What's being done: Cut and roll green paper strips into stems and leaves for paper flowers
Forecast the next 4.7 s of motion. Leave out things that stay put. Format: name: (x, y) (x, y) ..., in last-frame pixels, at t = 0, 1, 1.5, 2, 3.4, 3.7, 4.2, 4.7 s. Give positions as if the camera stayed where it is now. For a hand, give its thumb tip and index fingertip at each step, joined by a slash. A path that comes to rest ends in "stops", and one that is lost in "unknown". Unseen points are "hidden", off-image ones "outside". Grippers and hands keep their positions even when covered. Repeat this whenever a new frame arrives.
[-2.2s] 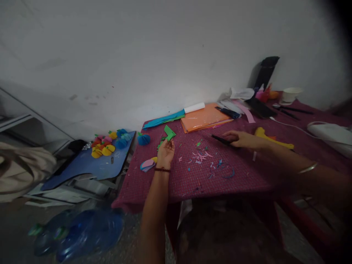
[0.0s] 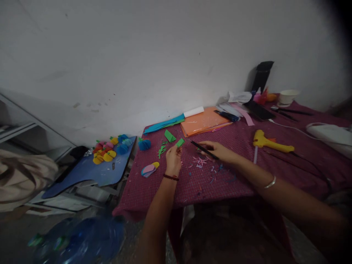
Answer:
black-handled scissors: (204, 150) (220, 145) stops
small folded green paper piece: (180, 142) (198, 148) (198, 152) (198, 153) (197, 152) (197, 153) (197, 150) (198, 146)
left hand: (177, 146)/(177, 147) (198, 153)/(197, 151) (200, 157)/(199, 151) (200, 158)/(199, 151) (192, 147)/(194, 154) (195, 150)/(194, 155) (187, 147)/(183, 150) (182, 148)/(181, 149)
right hand: (202, 153)/(197, 147) (198, 152)/(200, 153) (201, 156)/(200, 157) (202, 157)/(200, 159) (199, 155)/(199, 155) (199, 156)/(199, 156) (198, 153)/(200, 154) (198, 149)/(202, 151)

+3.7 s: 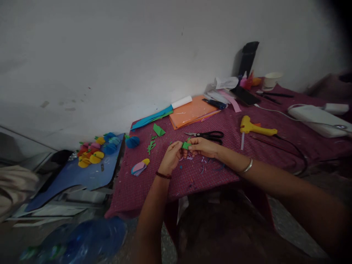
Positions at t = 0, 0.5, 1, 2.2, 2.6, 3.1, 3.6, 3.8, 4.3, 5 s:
small folded green paper piece: (186, 146) (186, 142) (186, 138) (185, 144) (185, 143) (186, 144) stops
left hand: (183, 143)/(183, 148) (175, 141)/(172, 144) (172, 142)/(170, 143) (187, 144)/(184, 145) (181, 141)/(181, 142) (185, 146)/(182, 144) (183, 147)/(181, 146) (183, 148)/(181, 147) (187, 145)/(182, 145) (186, 148)/(182, 146)
right hand: (188, 148)/(188, 149) (187, 146)/(189, 146) (187, 141)/(191, 143) (187, 145)/(188, 146) (187, 143)/(190, 144) (189, 145)/(189, 143) (190, 145)/(190, 142) (189, 146)/(189, 144) (189, 147)/(190, 147) (186, 148)/(186, 146)

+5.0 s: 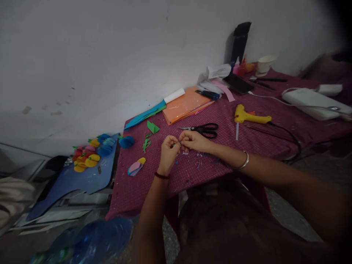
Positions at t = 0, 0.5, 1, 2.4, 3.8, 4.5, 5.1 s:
small folded green paper piece: (179, 142) (179, 139) (177, 140) (178, 141) (179, 133) (177, 138) (171, 138)
left hand: (180, 144)/(176, 142) (178, 142)/(179, 140) (179, 142)/(177, 145) (176, 142)/(174, 146) (168, 138)/(169, 142) (178, 138)/(178, 142) (170, 138)/(170, 142)
right hand: (180, 145)/(180, 142) (181, 143)/(186, 147) (181, 140)/(183, 145) (183, 141)/(185, 144) (183, 135)/(186, 138) (181, 140)/(185, 142) (206, 134)/(200, 128)

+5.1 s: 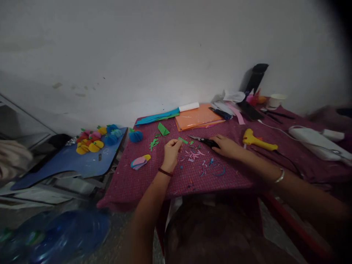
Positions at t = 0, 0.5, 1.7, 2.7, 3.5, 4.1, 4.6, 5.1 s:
black-handled scissors: (207, 142) hidden (188, 151) stops
small folded green paper piece: (183, 141) (173, 138) (168, 138) (168, 139) stops
left hand: (182, 141)/(181, 145) (175, 139)/(171, 141) (170, 138)/(167, 141) (171, 138)/(168, 142) (170, 137)/(168, 140) (170, 136)/(168, 140) (168, 135)/(166, 140) (172, 136)/(170, 141)

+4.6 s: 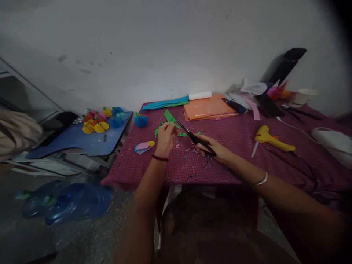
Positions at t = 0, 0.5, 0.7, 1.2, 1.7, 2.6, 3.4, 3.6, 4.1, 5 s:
left hand: (175, 122)/(172, 127) (179, 123)/(176, 129) (179, 124)/(177, 129) (179, 124)/(177, 129) (182, 126)/(177, 129) (183, 127)/(180, 130) (183, 126)/(181, 130) (184, 126)/(181, 130) (184, 128)/(179, 132) (182, 132)/(178, 134)

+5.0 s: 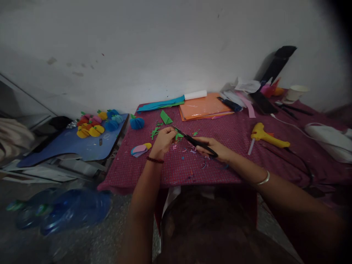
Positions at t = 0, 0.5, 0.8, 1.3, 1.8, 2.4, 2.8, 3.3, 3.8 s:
black-handled scissors: (195, 142) (194, 143) (194, 142) (204, 134) (212, 133) stops
small folded green paper piece: (175, 131) (175, 132) (175, 132) (182, 132) (185, 131) (188, 131) (188, 132) (189, 130) (190, 133)
left hand: (178, 133)/(174, 136) (177, 134)/(173, 137) (178, 133)/(174, 137) (182, 130)/(178, 134) (184, 129)/(180, 134) (188, 131)/(185, 134) (188, 132)/(186, 134) (191, 134)/(189, 135) (191, 136)/(190, 131)
right hand: (195, 148)/(188, 139) (194, 150)/(187, 140) (195, 148)/(188, 140) (205, 134)/(201, 133) (188, 134)/(187, 141) (192, 133)/(188, 140) (191, 136)/(189, 140) (190, 136)/(191, 141) (190, 137)/(192, 143)

